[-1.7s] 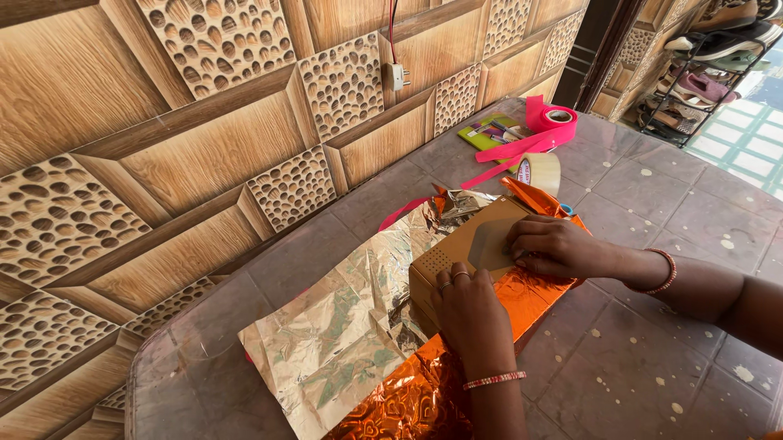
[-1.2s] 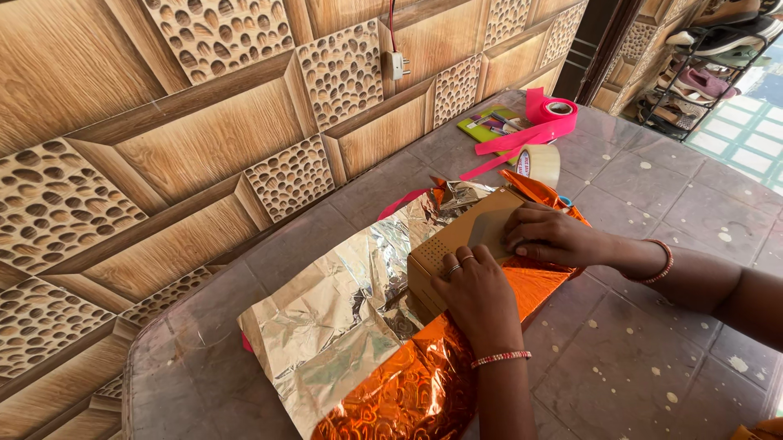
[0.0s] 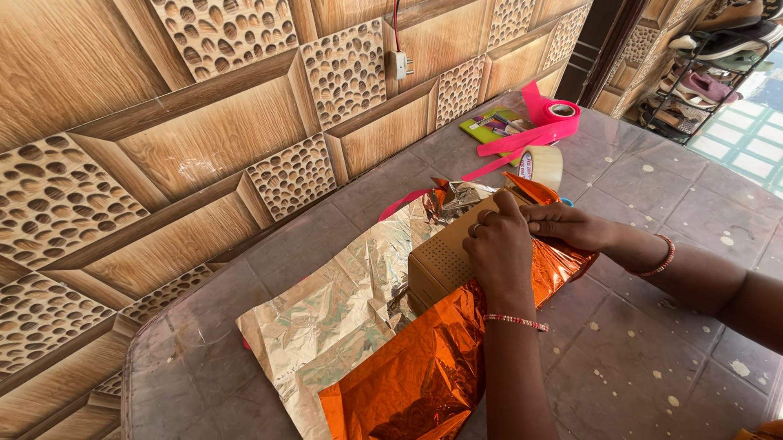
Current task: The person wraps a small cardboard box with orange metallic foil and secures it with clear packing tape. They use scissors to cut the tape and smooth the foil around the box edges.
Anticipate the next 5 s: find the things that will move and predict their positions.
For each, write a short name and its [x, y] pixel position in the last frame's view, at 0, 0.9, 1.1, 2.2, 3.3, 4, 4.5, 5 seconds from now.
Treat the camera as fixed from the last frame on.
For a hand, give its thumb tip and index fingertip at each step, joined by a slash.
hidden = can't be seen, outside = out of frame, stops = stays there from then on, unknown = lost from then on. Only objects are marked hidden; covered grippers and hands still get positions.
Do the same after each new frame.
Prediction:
strip of clear tape: hidden hidden [550, 209] [514, 248] [526, 242] [511, 247] stops
left hand: [504, 205]/[493, 208] [531, 201]/[525, 214] [534, 201]/[524, 214] [504, 257]/[496, 247] [510, 259]/[505, 258] [492, 260]/[489, 258] [491, 267]/[488, 266] [497, 263]/[492, 268]
right hand: [530, 226]/[507, 232] [553, 215]/[528, 221] [552, 205]/[538, 216] [535, 223]/[520, 225] [544, 230]/[538, 233] [527, 247]/[523, 246] [536, 250]/[533, 251] [530, 250]/[534, 253]

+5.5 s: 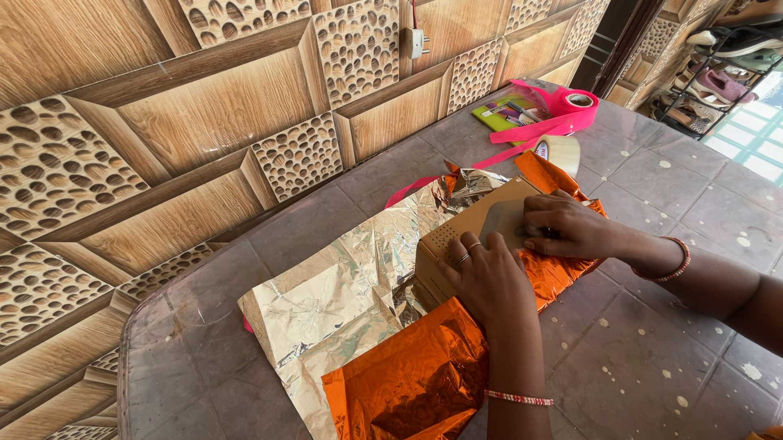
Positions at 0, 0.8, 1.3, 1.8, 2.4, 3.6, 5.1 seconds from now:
roll of clear packing tape: [557, 154] [557, 154] [557, 154] [557, 154] [556, 159] [582, 206] [590, 219]
strip of clear tape: [519, 246] [529, 245] [531, 244] [538, 242] hidden hidden hidden
left hand: [507, 252]/[493, 248] [546, 258]/[528, 242] [519, 264]/[499, 255] [537, 258]/[499, 258] [660, 284]/[621, 295] [607, 255]/[590, 236] [601, 275]/[597, 253]
right hand: [527, 245]/[541, 234] [550, 236]/[532, 240] [560, 224]/[545, 229] [561, 226]/[553, 232] [567, 166]/[571, 123] [664, 179]/[547, 163] [610, 271]/[615, 166]

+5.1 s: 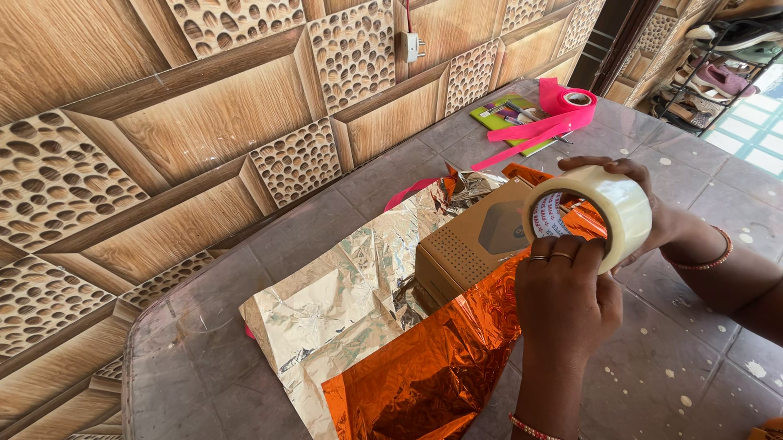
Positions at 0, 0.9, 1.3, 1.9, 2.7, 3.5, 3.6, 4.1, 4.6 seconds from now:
roll of clear packing tape: [587, 220] [541, 233] [544, 233] [540, 232] [542, 234] [542, 227] [551, 239] [556, 254] [558, 247]
left hand: [601, 275]/[596, 253] [589, 257]/[569, 239] [593, 259]/[572, 242] [593, 255]/[571, 240] [593, 257]/[571, 247] [600, 246]/[554, 255] [592, 246]/[564, 256] [617, 267]/[607, 247] [617, 270]/[605, 265]
right hand: [610, 271]/[612, 165] [598, 241]/[579, 199] [600, 225]/[586, 198] [596, 227]/[581, 200] [605, 238]/[584, 202] [597, 216]/[562, 217] [603, 216]/[568, 223] [629, 238]/[594, 249] [624, 245]/[590, 247]

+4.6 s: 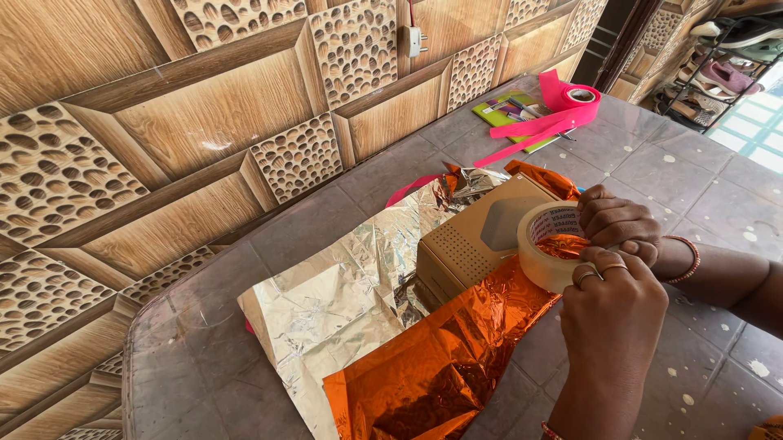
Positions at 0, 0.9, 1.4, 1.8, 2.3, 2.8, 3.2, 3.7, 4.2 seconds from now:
roll of clear packing tape: [560, 244] [556, 233] [553, 229] [543, 218] [541, 218] [543, 217] [542, 217] [537, 221] [506, 208]
left hand: [619, 268]/[607, 263] [602, 253]/[606, 234] [588, 249]/[602, 225] [605, 223]/[587, 199] [608, 222]/[584, 206] [606, 223]/[581, 208] [608, 227]/[581, 211] [585, 223]/[558, 221] [562, 225]/[543, 220]
right hand: [626, 243]/[592, 245] [614, 219]/[597, 232] [603, 210]/[591, 226] [582, 189]/[585, 200] [576, 190]/[579, 206] [574, 194]/[577, 206] [577, 195]/[576, 208] [594, 187]/[574, 208] [567, 230]/[543, 219]

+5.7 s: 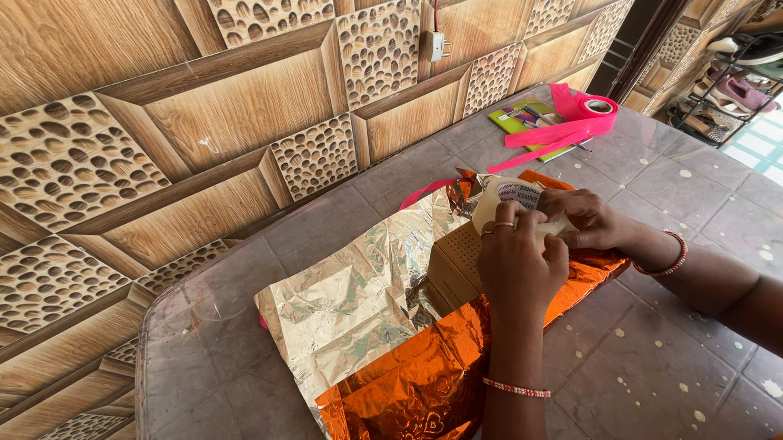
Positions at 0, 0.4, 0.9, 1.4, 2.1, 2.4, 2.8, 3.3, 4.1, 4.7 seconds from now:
roll of clear packing tape: [514, 207] [514, 206] [521, 199] [525, 188] [539, 189] [541, 190] [536, 193] stops
left hand: [549, 236]/[539, 220] [547, 237]/[541, 221] [530, 225]/[521, 202] [551, 222]/[538, 211] [543, 219]/[537, 225] [542, 224]/[534, 230] [549, 226]/[534, 232] [548, 223]/[539, 231] [551, 227]/[538, 235] [551, 223]/[543, 206]
right hand: [555, 241]/[552, 228] [554, 243]/[549, 227] [550, 237]/[551, 220] [551, 229]/[539, 205] [549, 240]/[539, 211] [548, 241]/[535, 207] [548, 245]/[539, 219] stops

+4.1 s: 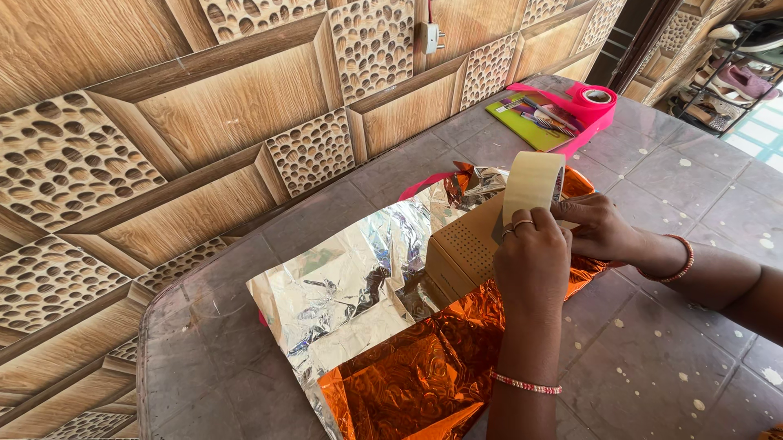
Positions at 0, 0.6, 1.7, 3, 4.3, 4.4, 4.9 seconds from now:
roll of clear packing tape: [533, 188] [532, 186] [518, 186] [519, 194] [522, 195] [525, 193] [528, 207]
left hand: [550, 219]/[537, 227] [550, 215]/[542, 197] [557, 214]/[550, 183] [564, 223]/[544, 175] [578, 228]/[562, 178] [582, 226]/[566, 176] [592, 206]/[579, 185]
right hand: [550, 240]/[539, 210] [551, 240]/[542, 208] [567, 230]/[547, 216] [579, 230]/[544, 213] [571, 242]/[552, 233] [569, 243]/[551, 233] [558, 225]/[540, 207]

